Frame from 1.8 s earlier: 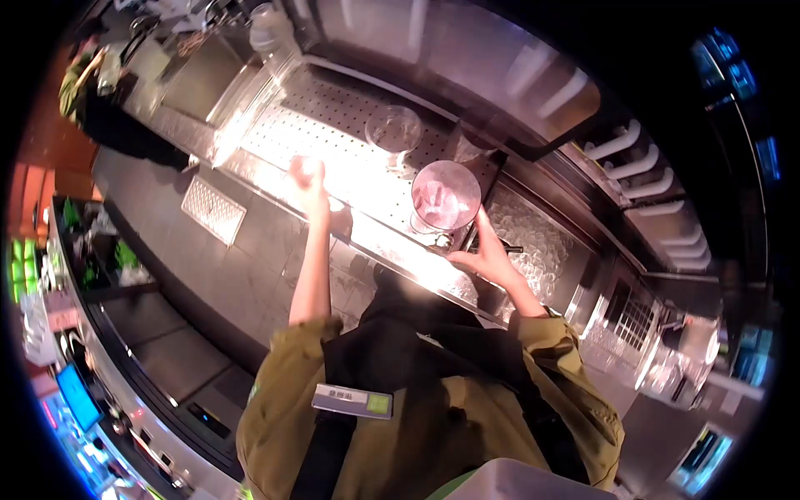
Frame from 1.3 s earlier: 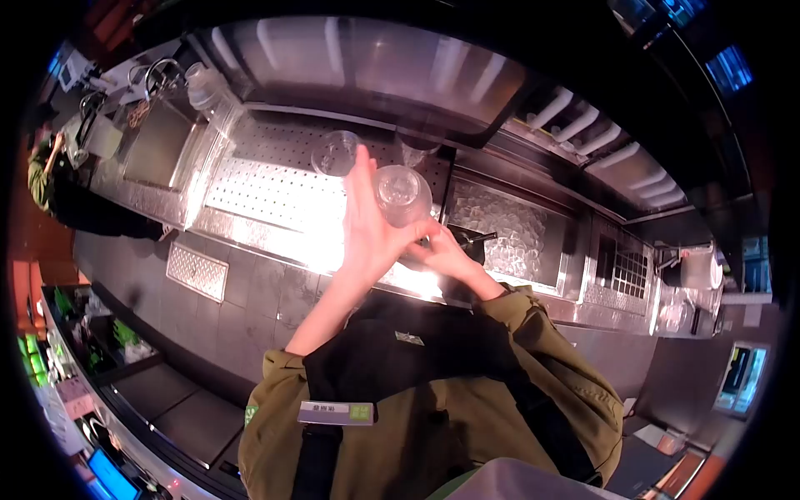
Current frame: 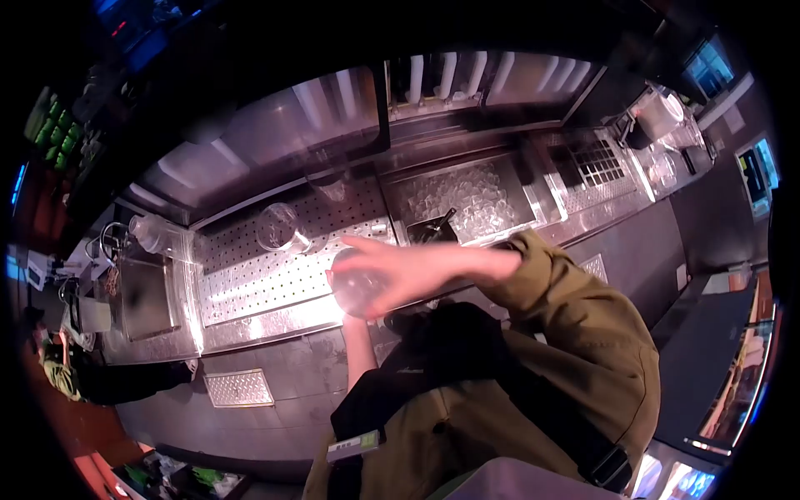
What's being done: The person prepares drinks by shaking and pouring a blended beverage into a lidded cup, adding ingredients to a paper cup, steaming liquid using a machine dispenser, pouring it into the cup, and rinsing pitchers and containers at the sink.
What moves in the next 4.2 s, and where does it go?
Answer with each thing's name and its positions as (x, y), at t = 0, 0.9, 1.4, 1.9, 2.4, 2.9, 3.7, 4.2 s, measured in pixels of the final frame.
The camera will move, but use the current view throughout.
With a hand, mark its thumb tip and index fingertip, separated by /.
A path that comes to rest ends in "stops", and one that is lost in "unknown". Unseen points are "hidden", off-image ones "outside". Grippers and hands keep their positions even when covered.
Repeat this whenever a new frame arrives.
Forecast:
translucent shaker body: (360, 287) (322, 454) (356, 313) (378, 342) (298, 446) (208, 499) (89, 418) (73, 340)
shaker strainer lid: (358, 278) (509, 466) (498, 405) (527, 420) (472, 493) outside (157, 446) (96, 363)
small clear shaker cap: (355, 275) (542, 462) (516, 413) (544, 426) (513, 498) outside (184, 455) (102, 369)
left hand: (332, 272)/(352, 256) (208, 466)/(208, 388) (194, 349)/(236, 236) (240, 374)/(257, 204) (204, 489)/(172, 405) outside/(148, 471) (63, 404)/(60, 362) (59, 371)/(56, 328)
right hand: (376, 319)/(340, 267) (507, 472)/(518, 465) (532, 464)/(553, 451) (552, 440)/(573, 446) (455, 483)/(398, 453) outside (173, 452)/(155, 469) (109, 366)/(88, 353)

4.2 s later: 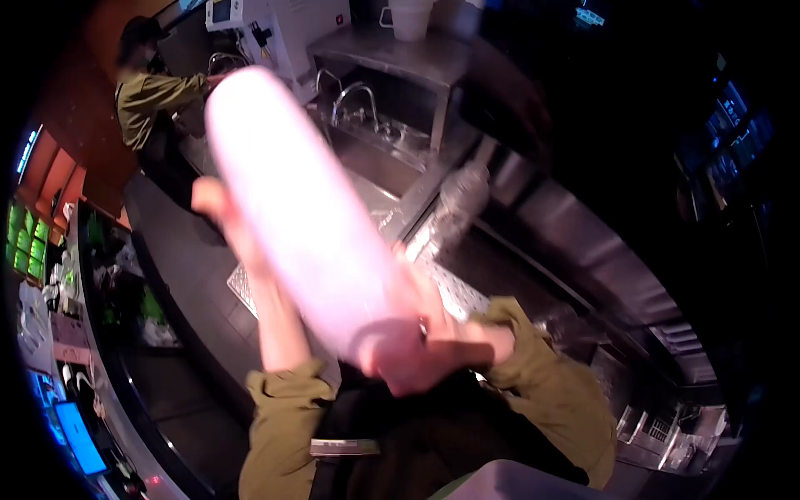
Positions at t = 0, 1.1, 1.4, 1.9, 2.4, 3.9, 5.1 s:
translucent shaker body: (285, 181) hidden hidden hidden hidden hidden (590, 467)
shaker strainer lid: (369, 319) hidden hidden hidden hidden hidden (589, 462)
small clear shaker cap: (391, 350) hidden hidden hidden hidden hidden (567, 451)
plastic measuring pitcher: (409, 18) (401, 16) (395, 13) (459, 367) outside (685, 413) (685, 413)
right hand: (381, 337)/(361, 284) (385, 9)/outside (387, 21)/(400, 13) (435, 399)/(456, 403) outside unknown

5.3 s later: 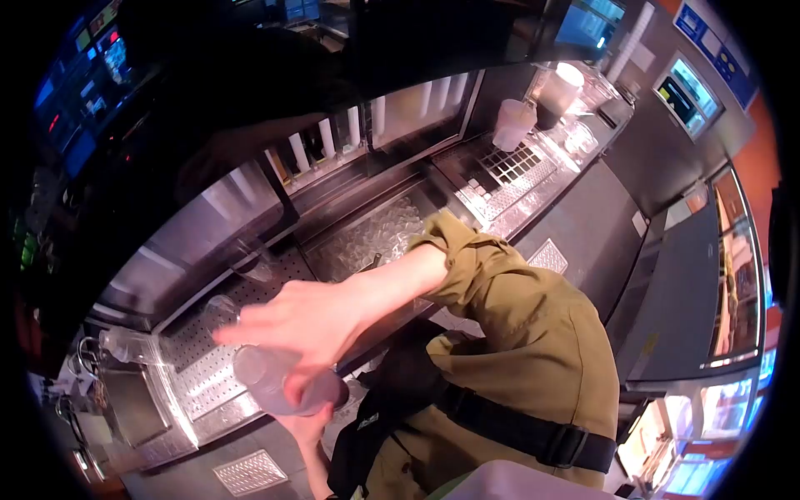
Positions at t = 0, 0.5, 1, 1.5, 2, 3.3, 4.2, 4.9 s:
translucent shaker body: (300, 387) (269, 417) (230, 397) (203, 375) (194, 373) (185, 370) (185, 368) (184, 360)
shaker strainer lid: (265, 370) (238, 404) (201, 363) (202, 300) (212, 299) stops
small clear shaker cap: (250, 365) (276, 378) (254, 325) (290, 336) stops
left hand: (327, 406)/(275, 378) (285, 448)/(236, 396) (236, 400)/(194, 383) (211, 372)/(180, 334) (204, 373)/(178, 330) (199, 371)/(173, 331) stops
right hand: (295, 399)/(259, 343) (232, 409)/(195, 390) (242, 348)/(227, 319) (192, 277)/(195, 278) (204, 276)/(209, 277) (207, 272)/(214, 276) (204, 276)/(211, 276) (199, 276)/(206, 275)

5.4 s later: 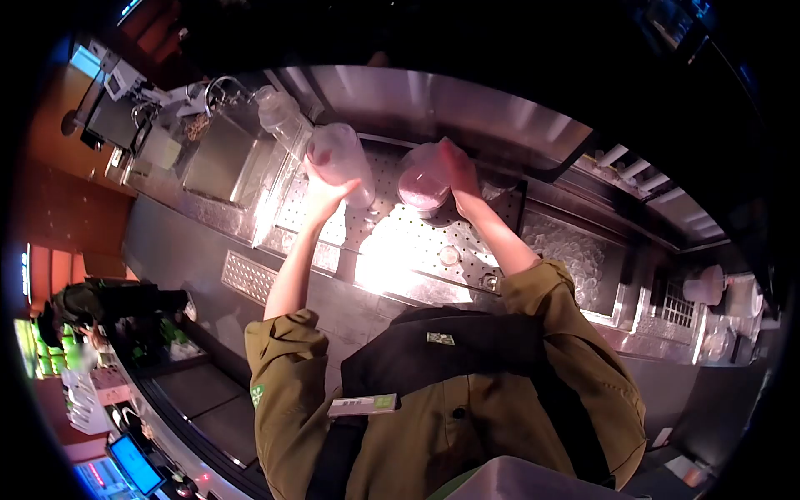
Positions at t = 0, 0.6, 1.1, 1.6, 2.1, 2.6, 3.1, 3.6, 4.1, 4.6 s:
shaker strainer lid: (428, 164) (431, 163) (377, 191) (196, 173) (143, 174) (234, 158) hidden hidden hidden hidden
clear plastic cup for pink drink: (422, 195) (423, 189) (359, 220) (186, 228) (147, 185) (150, 160) (135, 190) (107, 293) (127, 404) (152, 442)
left hand: (358, 181)/(311, 146) (447, 206)/(388, 184) (388, 230)/(325, 222) (216, 233)/(169, 231) (174, 182)/(141, 187) (165, 161)/(144, 173) (144, 188)/(122, 206) (114, 288)/(102, 312) (124, 394)/(126, 418) (148, 418)/(143, 430)
right hand: (440, 147)/(439, 146) (446, 143)/(439, 141) (387, 163)/(371, 169) (191, 153)/(194, 149) (141, 174)/(141, 162) (225, 157)/(234, 147) (275, 201)/(278, 200) (262, 170)/(266, 170) (212, 204)/(222, 199) (228, 212)/(230, 206)

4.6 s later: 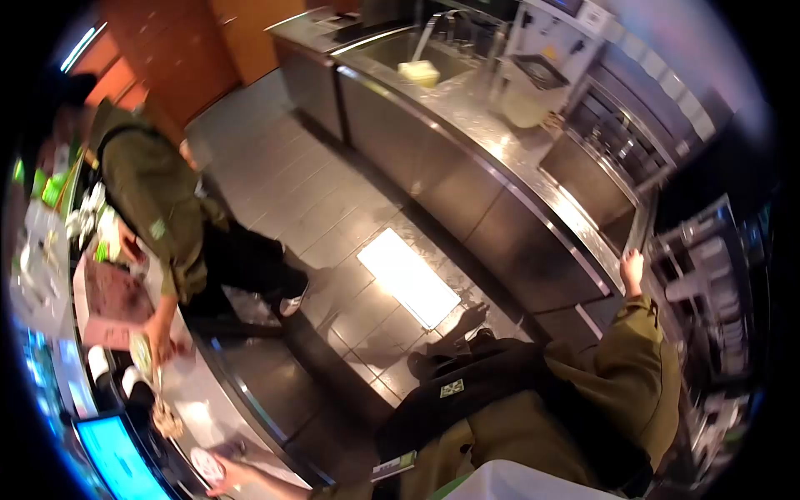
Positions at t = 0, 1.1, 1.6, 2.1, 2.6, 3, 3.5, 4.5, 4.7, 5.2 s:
clear plastic cup for pink drink: (208, 466) hidden hidden hidden hidden hidden (678, 497) hidden hidden hidden
plastic measuring pitcher: (714, 411) (714, 411) (714, 411) (715, 410) (714, 410) (714, 414) (677, 388) (580, 144) (576, 139) (570, 132)
left hand: (219, 425)/(202, 447) (657, 429)/(659, 426) (707, 423)/(706, 421) (720, 405)/(715, 405) (714, 409)/(712, 410) (713, 418)/(712, 413) (672, 407)/(671, 401) (568, 132)/(560, 131) (562, 125)/(558, 128) (552, 114)/(552, 119)
right hand: (623, 259)/(625, 256) (573, 479)/(570, 480) (639, 475)/(634, 477) (697, 453)/(696, 462) (707, 444)/(708, 450) (698, 430)/(707, 423) (678, 358)/(688, 340) (579, 53)/(578, 47) (581, 55)/(582, 57) (590, 62)/(591, 63)

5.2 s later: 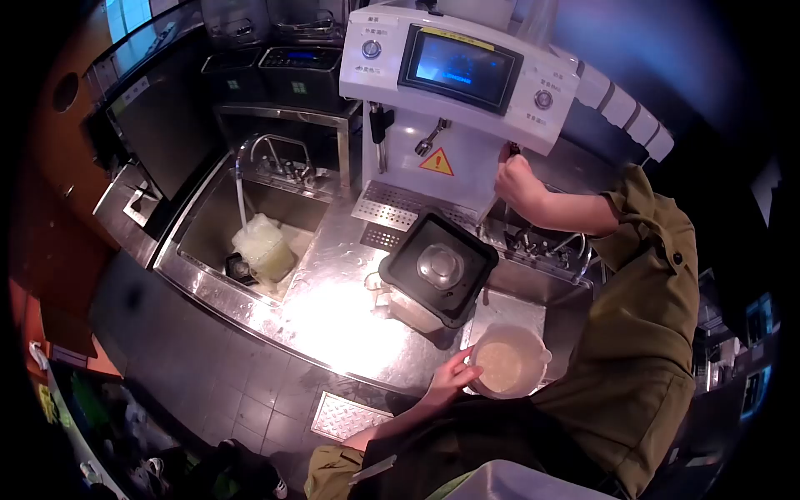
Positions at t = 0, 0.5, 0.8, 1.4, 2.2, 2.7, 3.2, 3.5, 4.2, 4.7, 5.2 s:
plastic measuring pitcher: (508, 361) (505, 363) (515, 354) (518, 337) (477, 320) (514, 286) (521, 217) (498, 213) (456, 204) stops
steam wand with black grip: (508, 169) (520, 179) stops
left hand: (478, 367)/(475, 347) (475, 369)/(469, 346) (485, 359)/(481, 341) (488, 336)/(487, 321) (448, 326)/(444, 311) (501, 290)/(491, 283) (521, 235)/(489, 230) (504, 228)/(472, 225) (449, 192)/(435, 193) (480, 196)/(471, 180) (562, 338)/(559, 326)
right hand: (517, 180)/(522, 182) (483, 129)/(506, 121) (518, 64)/(530, 48) (515, 57)/(532, 52) (513, 67)/(528, 44) (522, 73)/(540, 69) (532, 59)/(540, 60) (530, 64)/(541, 60) (582, 349)/(589, 335) (624, 390)/(638, 400) (637, 372)/(646, 374)

